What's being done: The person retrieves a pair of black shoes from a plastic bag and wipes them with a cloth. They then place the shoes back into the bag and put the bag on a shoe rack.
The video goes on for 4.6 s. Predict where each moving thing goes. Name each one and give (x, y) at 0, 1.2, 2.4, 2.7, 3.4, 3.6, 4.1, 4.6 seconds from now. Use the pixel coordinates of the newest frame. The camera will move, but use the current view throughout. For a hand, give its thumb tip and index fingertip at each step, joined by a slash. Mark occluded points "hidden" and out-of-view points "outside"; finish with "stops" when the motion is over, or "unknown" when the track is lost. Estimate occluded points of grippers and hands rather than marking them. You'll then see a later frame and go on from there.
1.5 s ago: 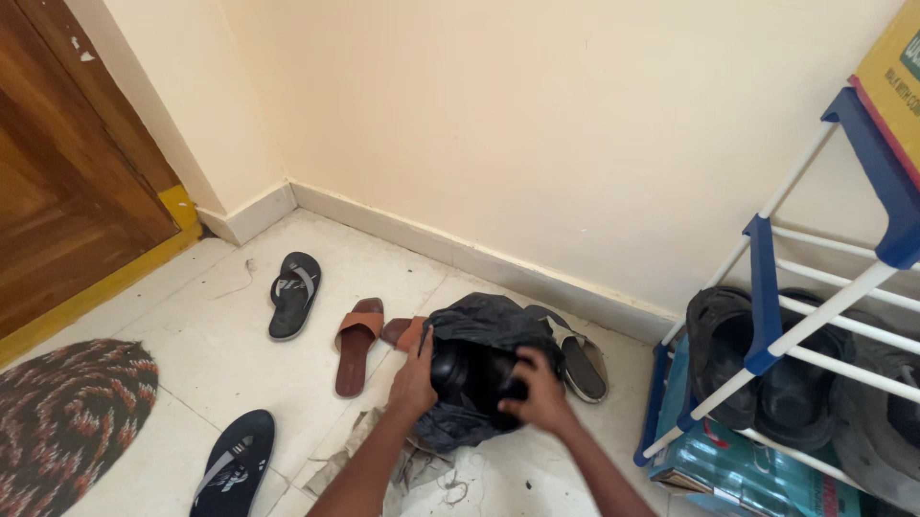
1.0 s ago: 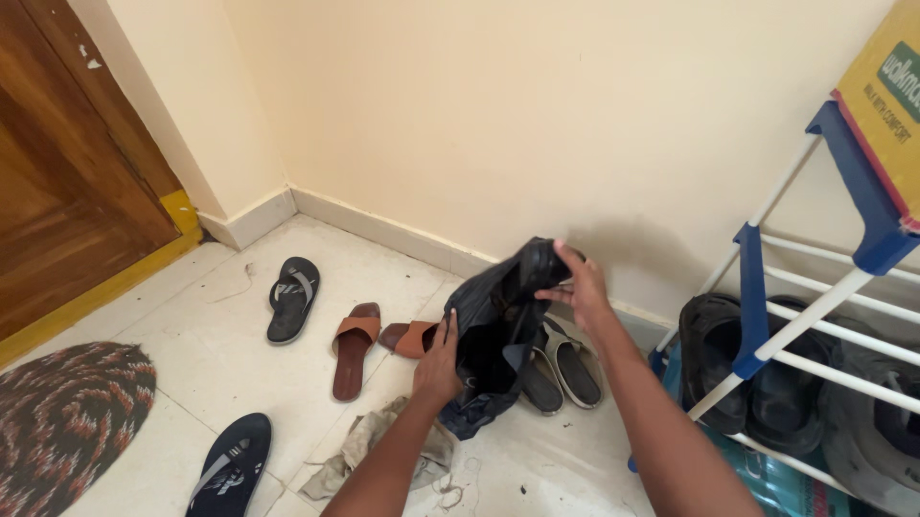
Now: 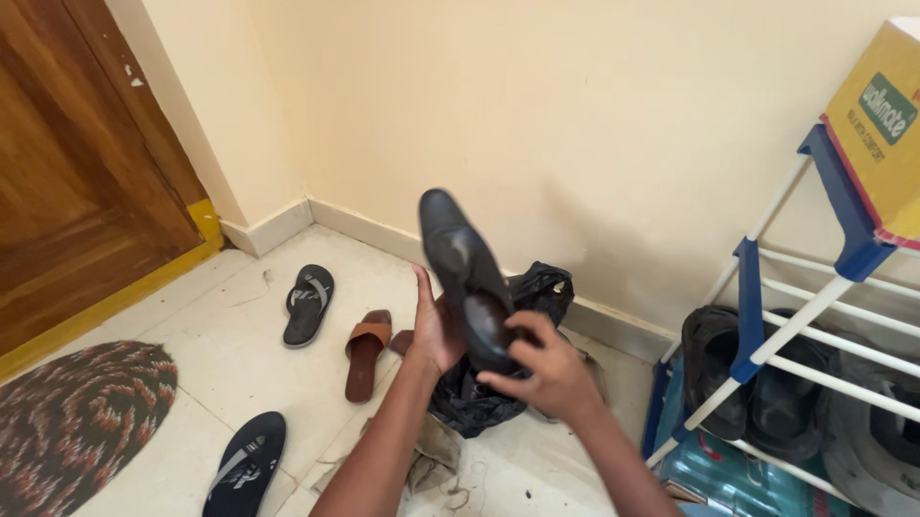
black plastic bag: (482, 391) (520, 351) (426, 344) stops
black leather dress shoe: (470, 283) (437, 378) (443, 319) (484, 356) (520, 385) (535, 396) (547, 393) (552, 398)
black leather dress shoe: hidden (514, 389) (541, 341) (550, 385) (607, 447) stops
left hand: (408, 269)/(486, 269) (422, 329)/(467, 358) (411, 286)/(471, 304) (457, 325)/(502, 342) (528, 379)/(514, 351) (519, 407)/(513, 325) (522, 394)/(507, 333) (514, 381)/(515, 341)
right hand: (480, 380)/(516, 361) (471, 412)/(479, 402) (566, 344)/(577, 342) (577, 390)/(586, 400) (528, 389)/(529, 375) (544, 395)/(544, 379) (558, 398)/(563, 386) (550, 407)/(564, 394)

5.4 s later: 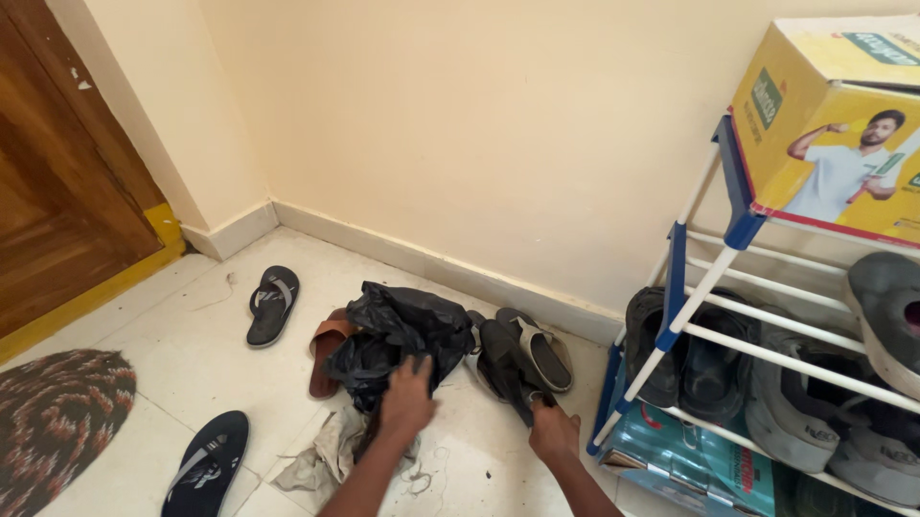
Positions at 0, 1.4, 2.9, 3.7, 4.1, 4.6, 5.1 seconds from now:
black leather dress shoe: (382, 412) (390, 440) stops
black leather dress shoe: (517, 373) (523, 352) (439, 314) (347, 304) (344, 269) (461, 283) (493, 270)
beige cloth: (328, 454) (328, 454) (328, 454) (331, 469) (388, 333) (450, 193) (541, 286)
left hand: (436, 408)/(425, 360) (502, 367)/(485, 330) (413, 294)/(455, 303) (308, 282)/(365, 290) (337, 273)/(339, 269) (449, 289)/(448, 263) (450, 280)/(478, 275)
right hand: (536, 430)/(536, 407) (535, 369)/(554, 336) (502, 348)/(493, 347) (344, 466)/(343, 453) (507, 309)/(518, 287) (484, 218)/(493, 192) (508, 282)/(504, 261)

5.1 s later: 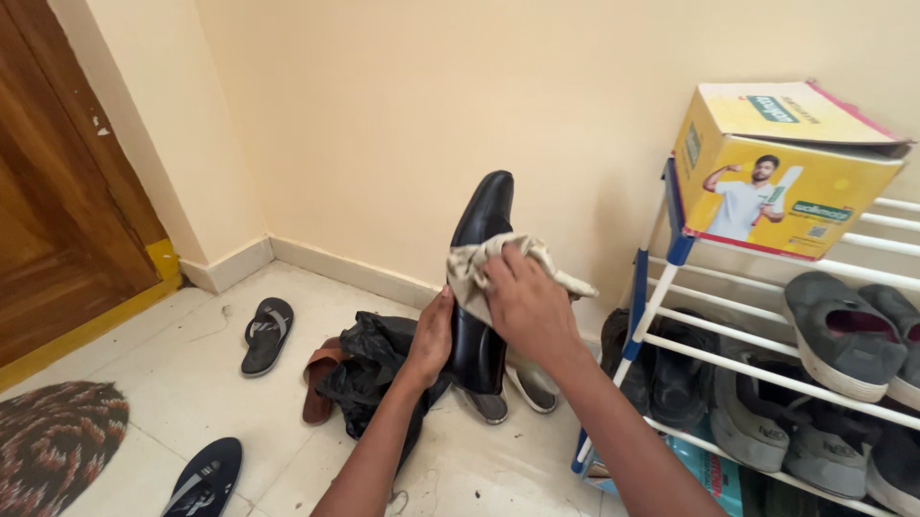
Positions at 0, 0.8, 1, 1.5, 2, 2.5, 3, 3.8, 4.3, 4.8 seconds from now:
black leather dress shoe: (480, 287) (495, 301) (490, 293) (497, 305) (464, 274) (505, 298) (471, 270) (480, 280) (531, 308) (488, 270)
beige cloth: (500, 269) (565, 259) (533, 261) (582, 351) (500, 404) (575, 302) (497, 397) (510, 465) (627, 269) (545, 359)
left hand: (443, 297)/(468, 294) (453, 295)/(488, 304) (447, 288)/(482, 298) (452, 299)/(489, 306) (415, 282)/(477, 276) (461, 289)/(515, 301) (426, 281)/(478, 273) (466, 292)/(483, 270) (557, 337)/(518, 285) (451, 287)/(475, 297)
right hand: (492, 295)/(489, 277) (547, 189)/(561, 174) (523, 229)/(523, 215) (605, 217)/(590, 205) (509, 334)/(518, 304) (563, 181)/(594, 177) (522, 362)/(539, 331) (561, 370)/(537, 366) (654, 221)/(664, 190) (488, 381)/(485, 342)

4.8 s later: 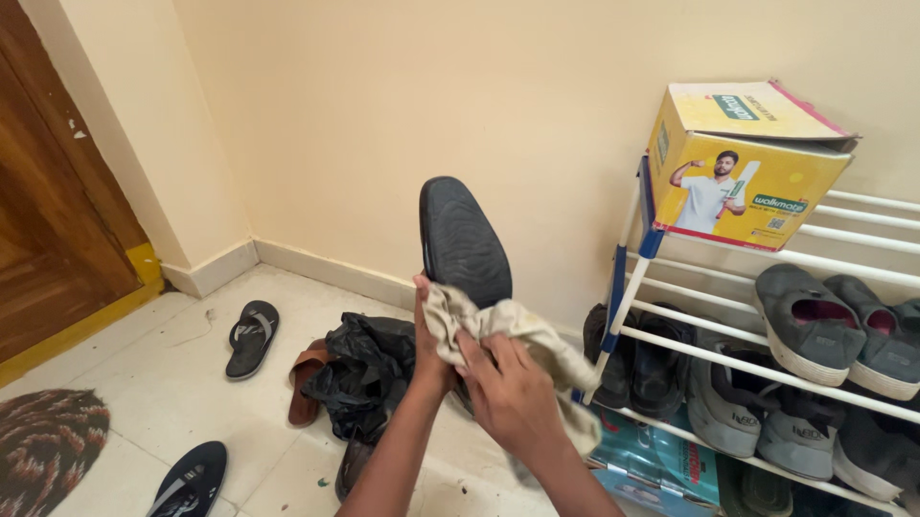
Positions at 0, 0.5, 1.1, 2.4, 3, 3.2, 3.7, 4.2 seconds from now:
black leather dress shoe: (466, 266) (502, 317) (442, 295) (480, 305) (488, 312) (490, 319) (488, 301) (486, 302)
beige cloth: (510, 345) (539, 299) (513, 410) (589, 420) (577, 365) (557, 416) (545, 434) (568, 426)
left hand: (429, 282)/(454, 293) (479, 300)/(476, 282) (375, 288)/(419, 272) (454, 307)/(476, 298) (460, 313)/(489, 319) (461, 314)/(481, 312) (455, 328)/(475, 296) (457, 332)/(465, 290)
right hand: (463, 371)/(460, 333) (529, 195)/(532, 170) (519, 400)/(514, 389) (594, 368)/(613, 365) (496, 358)/(506, 349) (517, 381)/(527, 378) (522, 358)/(533, 361) (563, 370)/(575, 359)

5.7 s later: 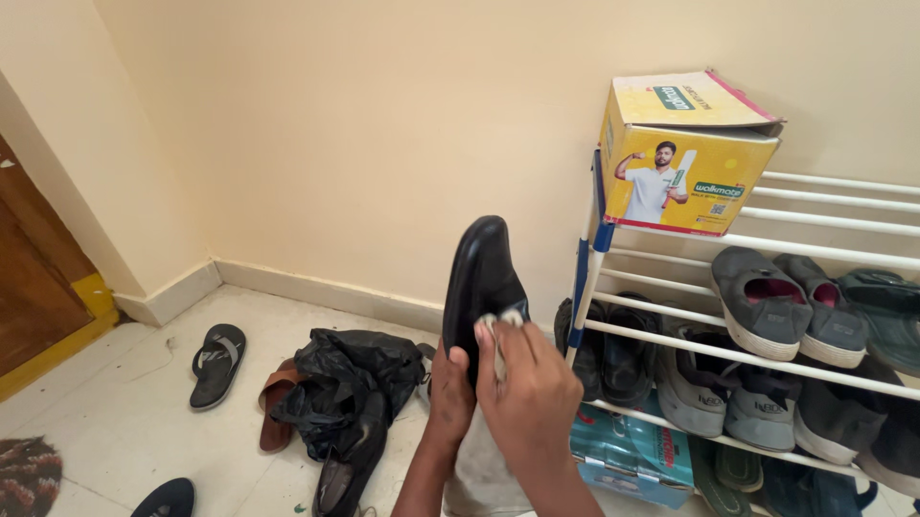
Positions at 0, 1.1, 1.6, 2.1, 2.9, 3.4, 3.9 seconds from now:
black leather dress shoe: (480, 297) (471, 358) (510, 340) (515, 303) (499, 342) (497, 316) (491, 312)
beige cloth: (486, 424) (562, 403) (550, 398) (542, 370) (531, 409) (509, 434) (514, 405)
left hand: (452, 350)/(476, 325) (419, 341)/(473, 327) (467, 331)/(465, 357) (474, 343)/(517, 331) (505, 363)/(512, 347) (445, 330)/(493, 320) (438, 328)/(492, 320)
right hand: (482, 332)/(493, 333) (573, 316)/(581, 290) (523, 371)/(566, 320) (527, 383)/(544, 357) (526, 342)/(531, 325) (490, 384)/(487, 364) (496, 403)/(478, 391)

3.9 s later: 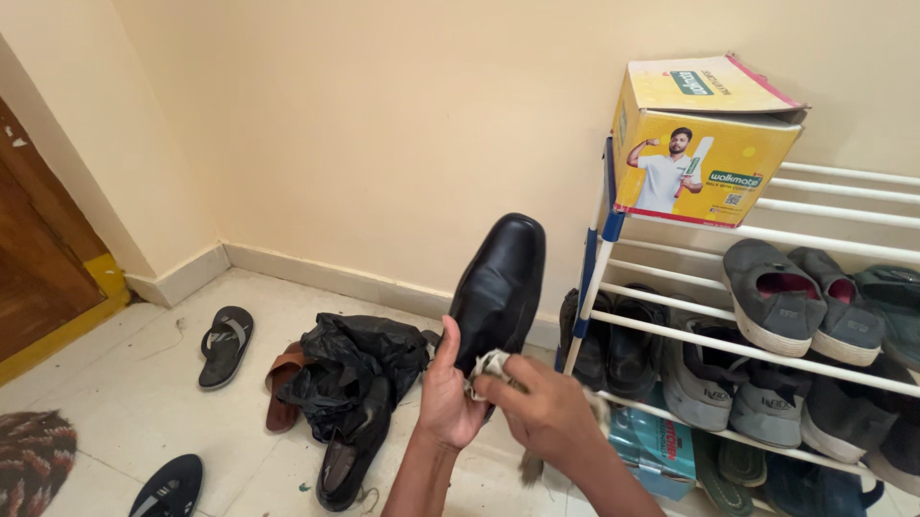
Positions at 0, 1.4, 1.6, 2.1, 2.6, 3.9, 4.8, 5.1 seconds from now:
black leather dress shoe: (496, 302) (479, 311) (500, 314) (503, 316) (480, 344) (462, 339) (470, 328) (491, 325)
beige cloth: (517, 395) (542, 394) (549, 348) (516, 450) (567, 349) (554, 419) (515, 429) (550, 422)
left hand: (442, 317)/(496, 309) (412, 313)/(473, 300) (471, 327)/(509, 313) (501, 329)/(515, 331) (521, 359)/(510, 367) (494, 383)/(497, 376) (505, 384)/(502, 388) (509, 390)/(512, 384)
right hand: (500, 393)/(481, 381) (515, 334)/(516, 296) (542, 256)/(561, 204) (540, 345)/(524, 326) (532, 338)/(522, 315) (551, 320)/(554, 316) (519, 367)/(522, 358) (512, 354)/(533, 304)

